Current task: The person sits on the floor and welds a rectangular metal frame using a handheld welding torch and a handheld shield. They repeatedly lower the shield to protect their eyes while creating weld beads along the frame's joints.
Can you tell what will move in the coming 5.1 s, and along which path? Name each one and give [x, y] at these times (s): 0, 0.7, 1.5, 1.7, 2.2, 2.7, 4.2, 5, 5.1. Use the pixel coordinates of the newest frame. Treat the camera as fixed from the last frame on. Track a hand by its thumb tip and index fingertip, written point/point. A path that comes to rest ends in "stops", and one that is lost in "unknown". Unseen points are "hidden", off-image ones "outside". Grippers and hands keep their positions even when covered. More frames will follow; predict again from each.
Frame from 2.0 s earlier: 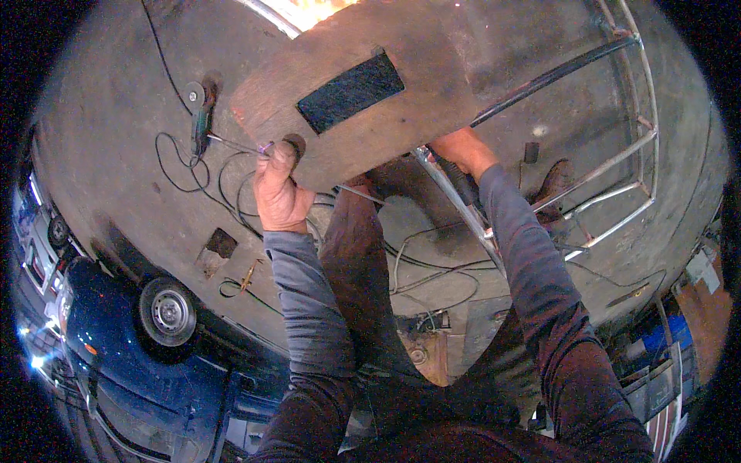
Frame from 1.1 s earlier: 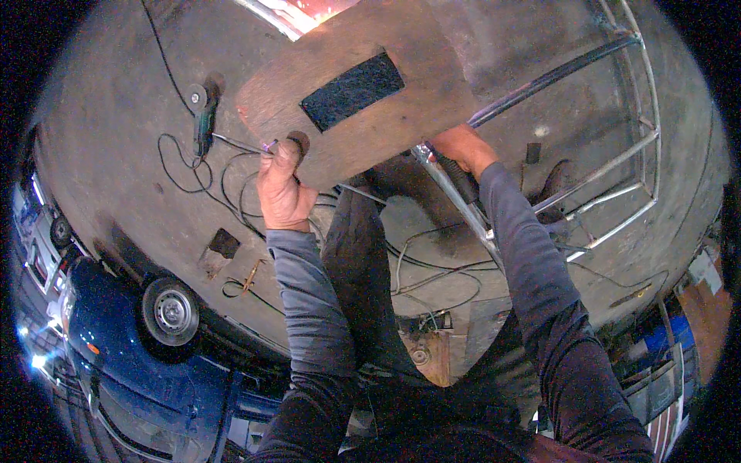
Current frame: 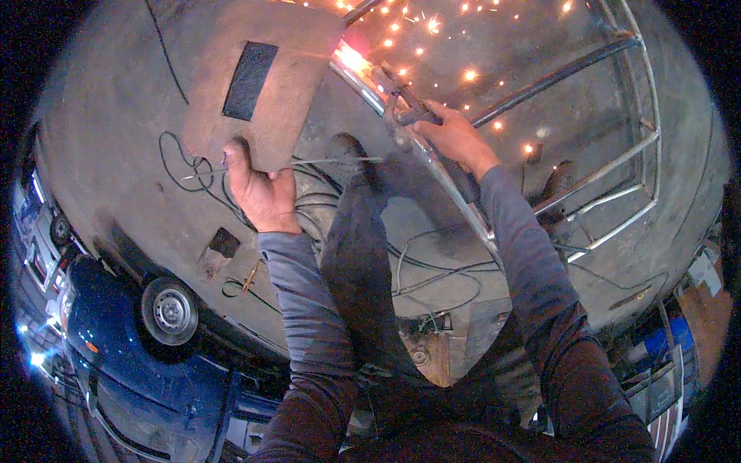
brown handheld welding shield with dark window: [257, 81] [348, 84] [347, 82] [346, 83] [293, 78] [251, 84] [215, 101] [316, 59] [323, 60]
black-handled welding torch (electrode holder): [421, 119] [460, 173] [457, 164] [454, 161] [442, 133] [412, 115] [415, 111] [441, 122] [444, 116]
thin spare welding rod: [285, 163] [302, 165] [302, 166] [302, 164] [282, 164] [278, 165] [269, 167] [291, 156] [294, 155]
left hand: [225, 152]/[239, 131] [280, 141]/[289, 123] [283, 139]/[286, 121] [285, 138]/[286, 119] [249, 146]/[255, 128] [225, 151]/[236, 136] [204, 165]/[215, 145] [253, 134]/[273, 121] [253, 135]/[273, 121]
right hand: [418, 127]/[423, 104] [419, 131]/[426, 120] [419, 125]/[424, 119] [421, 126]/[423, 125] [425, 122]/[426, 106] [416, 124]/[423, 103] [400, 100]/[400, 78] [395, 77]/[393, 68] [402, 77]/[402, 67]

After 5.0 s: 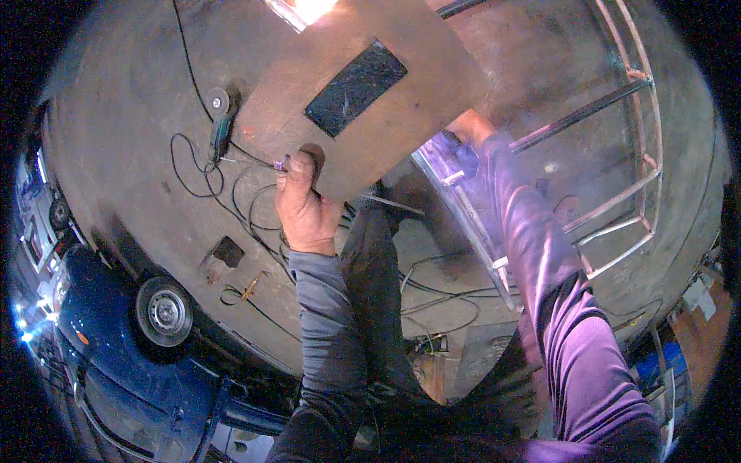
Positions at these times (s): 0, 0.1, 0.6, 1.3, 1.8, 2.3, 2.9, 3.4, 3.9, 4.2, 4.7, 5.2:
brown handheld welding shield with dark window: [357, 89] [364, 91] [354, 90] [351, 90] [353, 89] [265, 95] [349, 90] [355, 88] [353, 88] [346, 90] [355, 87] [360, 87]
black-handled welding torch (electrode holder): [461, 156] [464, 151] [461, 135] [460, 134] [461, 135] [424, 92] hidden hidden [457, 134] hidden hidden hidden
thin spare welding rod: [324, 185] [328, 185] [322, 184] [321, 183] [321, 181] [302, 182] [318, 183] [321, 181] [320, 181] [315, 183] [320, 179] [323, 178]
left hand: [289, 159]/[307, 147] [289, 161]/[308, 147] [285, 157]/[303, 144] [281, 157]/[298, 144] [283, 156]/[299, 143] [235, 167]/[249, 145] [279, 158]/[298, 146] [285, 153]/[304, 141] [284, 153]/[300, 145] [279, 158]/[293, 144] [283, 156]/[298, 139] [290, 155]/[303, 142]
right hand: [421, 109]/[419, 98] [428, 109]/[427, 98] [414, 102]/[414, 86] [415, 107]/[412, 91] [420, 99]/[419, 85] [420, 92]/[417, 76] [418, 97]/[416, 80] [423, 97]/[420, 82] [422, 93]/[419, 80] [421, 94]/[418, 82] stops

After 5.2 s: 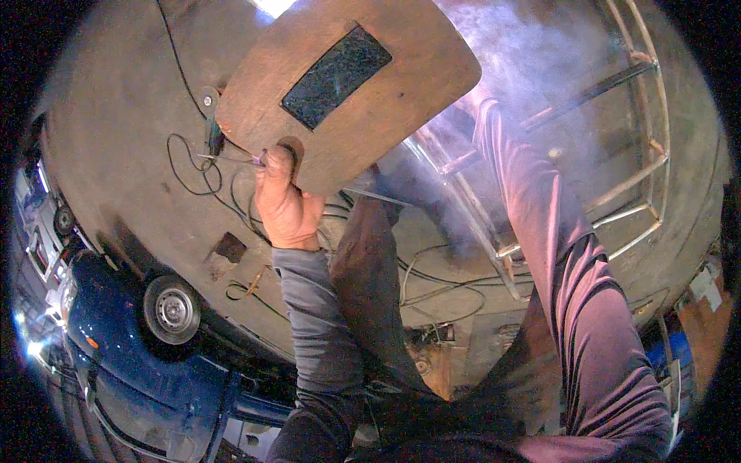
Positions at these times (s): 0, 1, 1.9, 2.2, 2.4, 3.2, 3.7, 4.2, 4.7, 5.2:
brown handheld welding shield with dark window: [339, 78] [247, 145] [191, 302] [129, 279] [88, 275] hidden outside [158, 8] outside outside
black-handled welding torch (electrode holder): hidden [550, 178] [692, 380] [631, 452] outside hidden [348, 67] [340, 55] [342, 64] [357, 89]
thin spare welding rod: [306, 177] [307, 223] [210, 337] [191, 336] [174, 335] [37, 301] [164, 73] [158, 73] [162, 70] [165, 70]
left hand: [269, 156]/[283, 140] [237, 220]/[246, 200] [188, 324]/[194, 316] [129, 308]/[135, 296] [92, 310]/[97, 297] unknown
right hand: [418, 78]/[410, 72] [550, 167]/[536, 143] unknown

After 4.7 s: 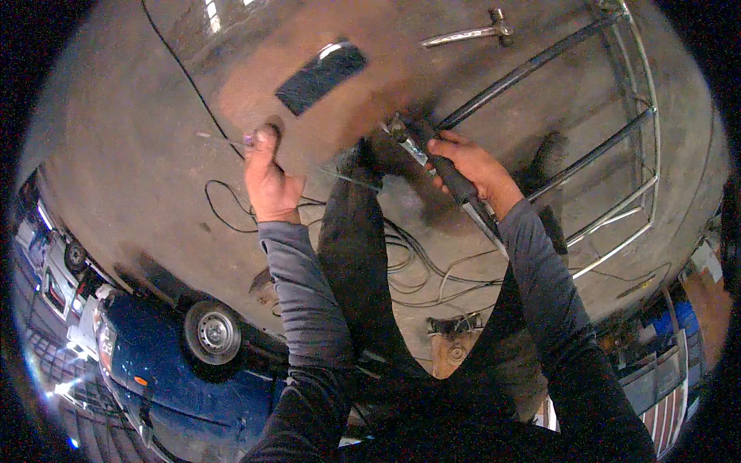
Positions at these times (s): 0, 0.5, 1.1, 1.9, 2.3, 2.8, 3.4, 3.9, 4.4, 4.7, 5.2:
brown handheld welding shield with dark window: [322, 79] [362, 100] [365, 99] [372, 99] [372, 99] [374, 98] [268, 73] [366, 93] [376, 101] stops
black-handled welding torch (electrode holder): [435, 153] [446, 172] [453, 164] [456, 162] [456, 162] [455, 160] [438, 140] [458, 159] [461, 168] [460, 165] [466, 163]
thin spare welding rod: [287, 157] [298, 162] [304, 161] [307, 159] [307, 159] [309, 157] [293, 158] [299, 157] [307, 158] stops
left hand: [263, 131]/[270, 118] [287, 137]/[296, 118] [291, 137]/[300, 122] [296, 133]/[302, 116] [296, 134]/[303, 116] [298, 135]/[307, 114] [234, 136]/[248, 118] [283, 142]/[300, 122] [296, 137]/[304, 116] [291, 138]/[303, 118] [286, 140]/[302, 124]
right hand: [432, 143]/[427, 143] [430, 150]/[425, 155] [426, 130]/[424, 121] [428, 127]/[423, 124] [426, 130]/[422, 125] [431, 130]/[427, 128] [434, 127]/[431, 123] [431, 130]/[427, 130] [432, 123]/[423, 121] [433, 121]/[422, 116] [435, 117]/[423, 110]

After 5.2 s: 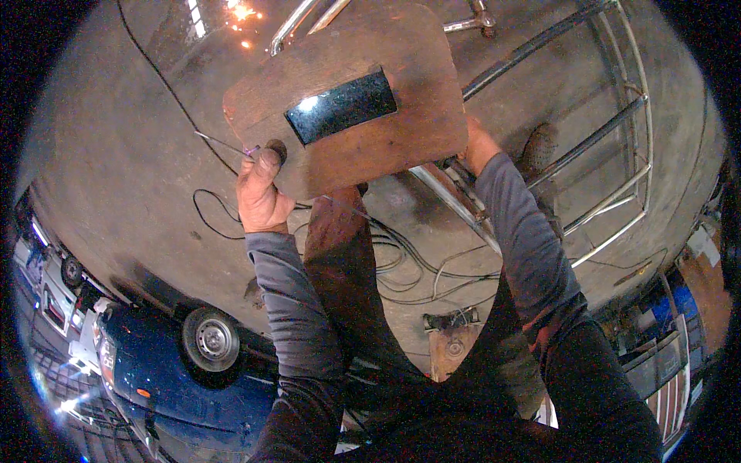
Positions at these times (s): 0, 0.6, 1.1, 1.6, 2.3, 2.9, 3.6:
brown handheld welding shield with dark window: [343, 106] [343, 105] [343, 103] [201, 101] [294, 81] [303, 84] [306, 84]
black-handled welding torch (electrode holder): [449, 163] [446, 163] [446, 161] [402, 88] [436, 120] [462, 121] [462, 121]
thin spare welding rod: [282, 175] [283, 173] [282, 171] [247, 171] [248, 165] [256, 165] [257, 162]
left hand: [257, 155]/[272, 137] [259, 155]/[270, 129] [261, 153]/[268, 123] [184, 172]/[195, 146] [224, 153]/[242, 128] [232, 150]/[242, 124] [232, 150]/[246, 120]
right hand: [414, 117]/[402, 110] [415, 111]/[408, 119] [414, 120]/[407, 126] [407, 90]/[404, 93] [392, 102]/[388, 97] [401, 93]/[397, 88] [401, 93]/[395, 85]

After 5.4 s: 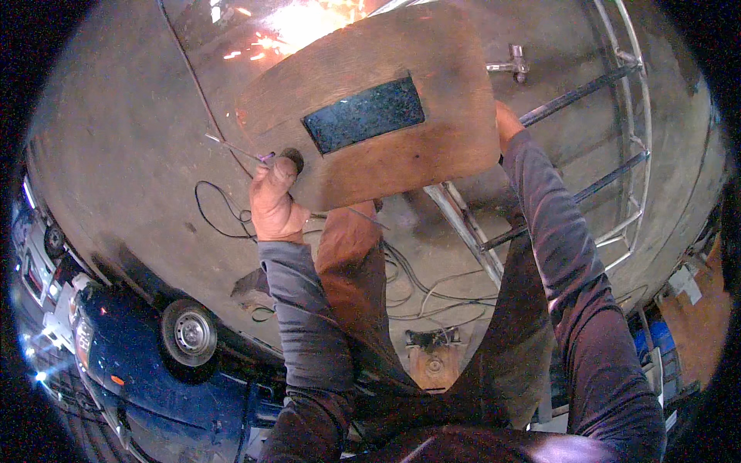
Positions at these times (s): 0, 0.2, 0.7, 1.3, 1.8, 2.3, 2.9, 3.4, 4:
brown handheld welding shield with dark window: [365, 113] [367, 114] [365, 113] [357, 107] [244, 81] [269, 74] [368, 102] [376, 105] [268, 72]
left hand: [277, 169]/[287, 135] [279, 168]/[286, 135] [277, 163]/[288, 136] [264, 162]/[276, 128] [212, 157]/[227, 131] [221, 154]/[239, 128] [280, 162]/[289, 127] [288, 155]/[294, 132] [230, 148]/[251, 122]
right hand: [441, 118]/[433, 108] [440, 118]/[431, 107] [439, 117]/[430, 106] [440, 112]/[429, 102] [429, 105]/[423, 99] [427, 107]/[422, 102] [437, 114]/[430, 107] [437, 114]/[429, 108] [437, 103]/[430, 100]

